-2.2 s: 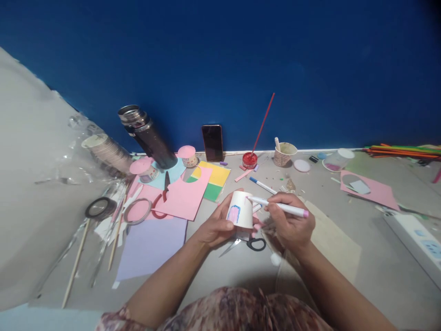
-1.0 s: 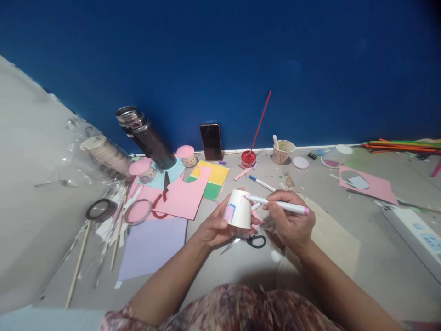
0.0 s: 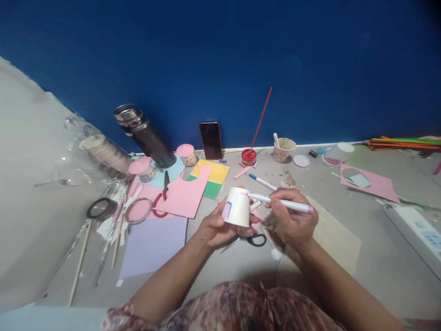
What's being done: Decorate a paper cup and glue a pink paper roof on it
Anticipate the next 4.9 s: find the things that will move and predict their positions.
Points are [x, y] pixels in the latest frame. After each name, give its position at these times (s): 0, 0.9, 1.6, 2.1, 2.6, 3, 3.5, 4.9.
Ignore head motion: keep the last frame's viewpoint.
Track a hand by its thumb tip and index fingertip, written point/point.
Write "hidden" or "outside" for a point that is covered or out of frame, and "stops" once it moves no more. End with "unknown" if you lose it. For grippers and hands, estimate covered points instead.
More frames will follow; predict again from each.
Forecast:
left hand: [228, 222]/[241, 186] [232, 222]/[244, 187] [233, 222]/[245, 187] [230, 223]/[242, 185] [230, 222]/[244, 186] [236, 227]/[245, 189] stops

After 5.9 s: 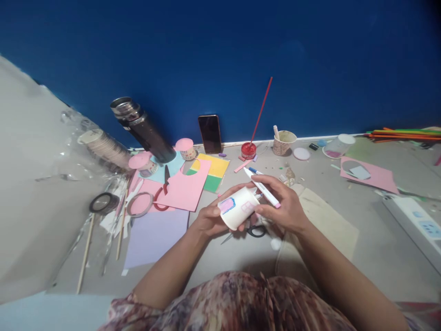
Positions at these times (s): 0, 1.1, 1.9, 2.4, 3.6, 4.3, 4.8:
white paper cup with pink and blue drawing: [238, 208] [229, 187] [239, 195] [240, 197] stops
white marker with pink end: [263, 188] [259, 191] [276, 204] [274, 206] [275, 209] [277, 207] [278, 204]
left hand: [223, 212]/[249, 186] [242, 199]/[221, 178] [249, 213]/[236, 179] [249, 214]/[238, 180] [250, 215]/[239, 180] [251, 215]/[238, 180] [250, 218]/[241, 182]
right hand: [252, 207]/[252, 180] [246, 204]/[251, 182] [264, 202]/[261, 202] [261, 203]/[257, 205] [263, 206]/[259, 211] [263, 205]/[260, 208] [265, 203]/[262, 205]

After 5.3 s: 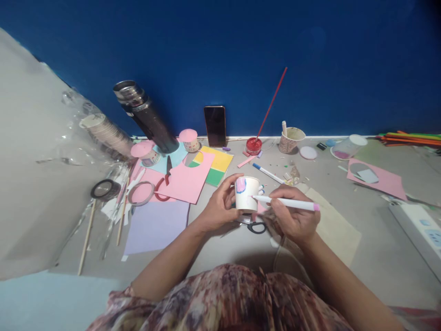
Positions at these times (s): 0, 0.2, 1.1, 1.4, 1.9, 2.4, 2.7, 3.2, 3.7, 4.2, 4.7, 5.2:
white marker with pink end: [285, 202] [288, 201] [289, 206] [289, 207] [284, 210] [292, 206] [297, 193] [292, 192] [288, 197] [286, 198] [291, 196] [296, 197]
left hand: [249, 214]/[243, 177] [248, 215]/[242, 177] [248, 214]/[242, 176] [248, 213]/[242, 177] [250, 215]/[243, 177] [249, 212]/[241, 175] [252, 208]/[237, 170] [250, 206]/[238, 173] [251, 208]/[240, 179] stops
right hand: [272, 199]/[269, 203] [274, 199]/[271, 203] [275, 202]/[271, 206] [274, 204]/[271, 208] [270, 207]/[266, 210] [277, 203]/[274, 205] [284, 189]/[282, 191] [281, 189]/[278, 192] [277, 195]/[275, 197] [276, 194]/[273, 199] [280, 193]/[276, 196] [283, 192]/[280, 196]

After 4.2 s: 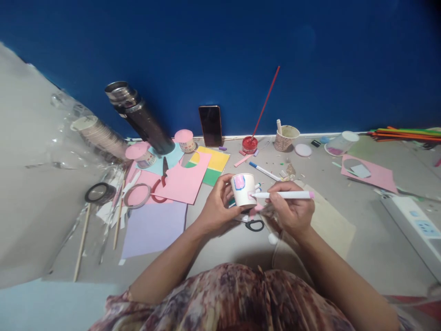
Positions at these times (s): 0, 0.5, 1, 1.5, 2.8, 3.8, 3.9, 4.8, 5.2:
white paper cup with pink and blue drawing: [243, 190] [244, 189] [245, 189] [246, 191] [246, 195] [251, 176] [247, 178] [238, 181] [230, 179]
white marker with pink end: [282, 195] [287, 193] [291, 193] [286, 195] [280, 179] [275, 189] [266, 190] [266, 178] [259, 172]
left hand: [250, 207]/[237, 180] [248, 208]/[235, 180] [249, 209]/[236, 180] [249, 211]/[237, 180] [247, 212]/[238, 174] [259, 200]/[243, 175] [258, 199]/[241, 175] [239, 194]/[230, 165] [228, 191]/[222, 168]
right hand: [272, 191]/[269, 197] [276, 190]/[272, 194] [278, 189]/[276, 193] [275, 191]/[272, 196] [269, 182]/[267, 172] [258, 189]/[266, 181] [253, 193]/[260, 185] [266, 181]/[259, 170] [263, 175]/[252, 166]

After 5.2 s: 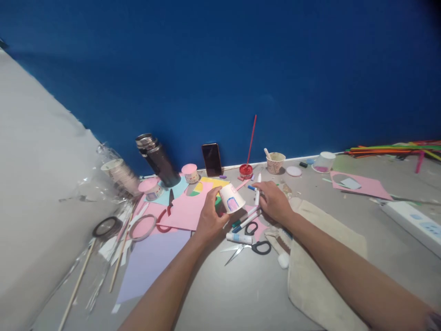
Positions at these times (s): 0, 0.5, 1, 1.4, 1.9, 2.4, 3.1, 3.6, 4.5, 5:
white paper cup with pink and blue drawing: [232, 199] [227, 197] [226, 198] [227, 198] [230, 200] [222, 196] [227, 197] [234, 197] [236, 203] [236, 203]
left hand: [231, 211]/[223, 188] [230, 209]/[217, 187] [227, 208]/[217, 187] [228, 210]/[216, 189] [229, 210]/[220, 190] [223, 208]/[212, 188] [223, 208]/[219, 187] [232, 213]/[227, 188] [235, 217]/[229, 210] [232, 203]/[229, 193]
right hand: [262, 194]/[251, 186] [269, 192]/[260, 184] [268, 193]/[259, 187] [267, 192]/[259, 188] [267, 193]/[259, 189] [268, 191]/[259, 188] [266, 195]/[254, 192] stops

